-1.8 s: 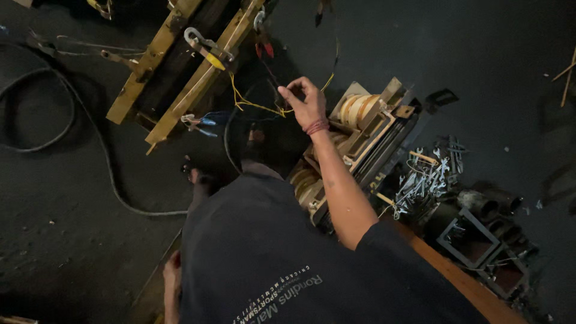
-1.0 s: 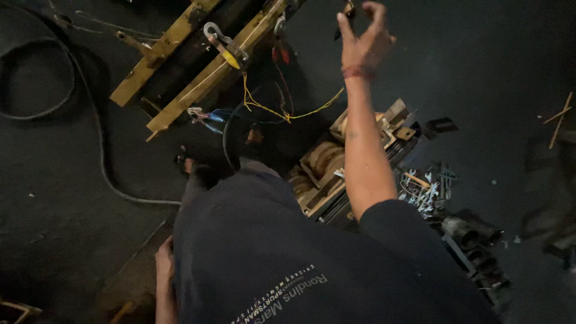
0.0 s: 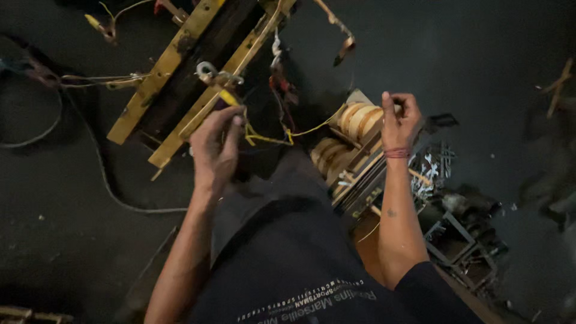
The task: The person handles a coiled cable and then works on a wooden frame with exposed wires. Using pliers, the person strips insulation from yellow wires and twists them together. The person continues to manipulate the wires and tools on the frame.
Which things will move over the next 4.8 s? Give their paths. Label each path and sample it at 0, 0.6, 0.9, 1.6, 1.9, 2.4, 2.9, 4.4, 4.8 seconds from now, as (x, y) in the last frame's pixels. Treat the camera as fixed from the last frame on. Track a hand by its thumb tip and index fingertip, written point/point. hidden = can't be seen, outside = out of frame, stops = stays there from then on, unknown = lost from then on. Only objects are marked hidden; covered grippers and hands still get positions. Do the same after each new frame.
black-handled copper alligator clamp: (344, 51) (344, 51) (344, 51) (344, 51) (344, 51) (344, 51) (349, 39) (367, 38) (367, 42)
left hand: (237, 118)/(239, 110) (341, 34)/(338, 22) (346, 31)/(333, 23) (327, 47)/(322, 40) outside (345, 29)/(346, 29) (339, 25)/(343, 24) (360, 30)/(353, 26) (358, 32)/(354, 30)
right hand: (383, 96)/(388, 102) (386, 62)/(390, 63) (390, 42)/(391, 44) (346, 35)/(345, 37) (345, 24)/(346, 26) (358, 25)/(358, 29) (355, 32)/(354, 27) outside/(352, 25) (342, 1)/(354, 22)

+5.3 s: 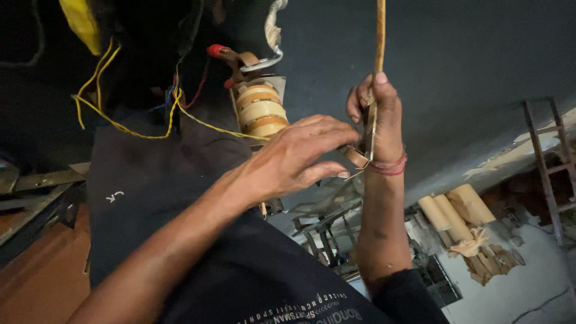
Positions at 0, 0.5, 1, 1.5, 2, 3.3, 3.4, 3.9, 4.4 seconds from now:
black-handled copper alligator clamp: (354, 156) (333, 150) (308, 155) (319, 165) (321, 164) (342, 179) (347, 177) (352, 179) (357, 182)
left hand: (343, 169)/(355, 135) (296, 143)/(308, 118) (333, 157)/(334, 139) (349, 153)/(336, 158) (336, 148)/(328, 135) (352, 150)/(352, 143) (350, 150)/(346, 144) (361, 157)/(365, 155) (367, 150)/(366, 147)
right hand: (387, 71)/(370, 98) (369, 125)/(308, 147) (330, 136)/(291, 145) (339, 142)/(293, 165) (339, 140)/(295, 162) (355, 160)/(336, 147) (360, 155)/(336, 148) (356, 167)/(355, 164) (337, 160)/(336, 152)

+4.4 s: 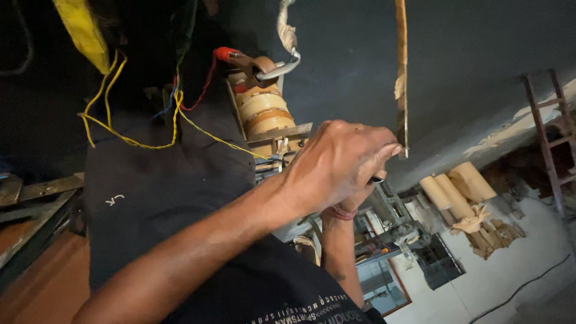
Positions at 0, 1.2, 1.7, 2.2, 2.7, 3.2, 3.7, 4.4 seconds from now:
black-handled copper alligator clamp: (377, 177) (368, 179) (374, 170) (364, 164) (358, 168) (352, 173) stops
left hand: (395, 150)/(393, 147) (380, 152)/(398, 137) (355, 145)/(382, 136) (364, 144)/(384, 129) (390, 185)/(388, 176) (281, 230)/(242, 213) (5, 244)/outside outside
right hand: (354, 156)/(351, 147) (375, 156)/(339, 160) (366, 141)/(328, 145) (357, 134)/(318, 128) (381, 151)/(350, 123) (360, 189)/(340, 171) (359, 309)/(357, 265) unknown

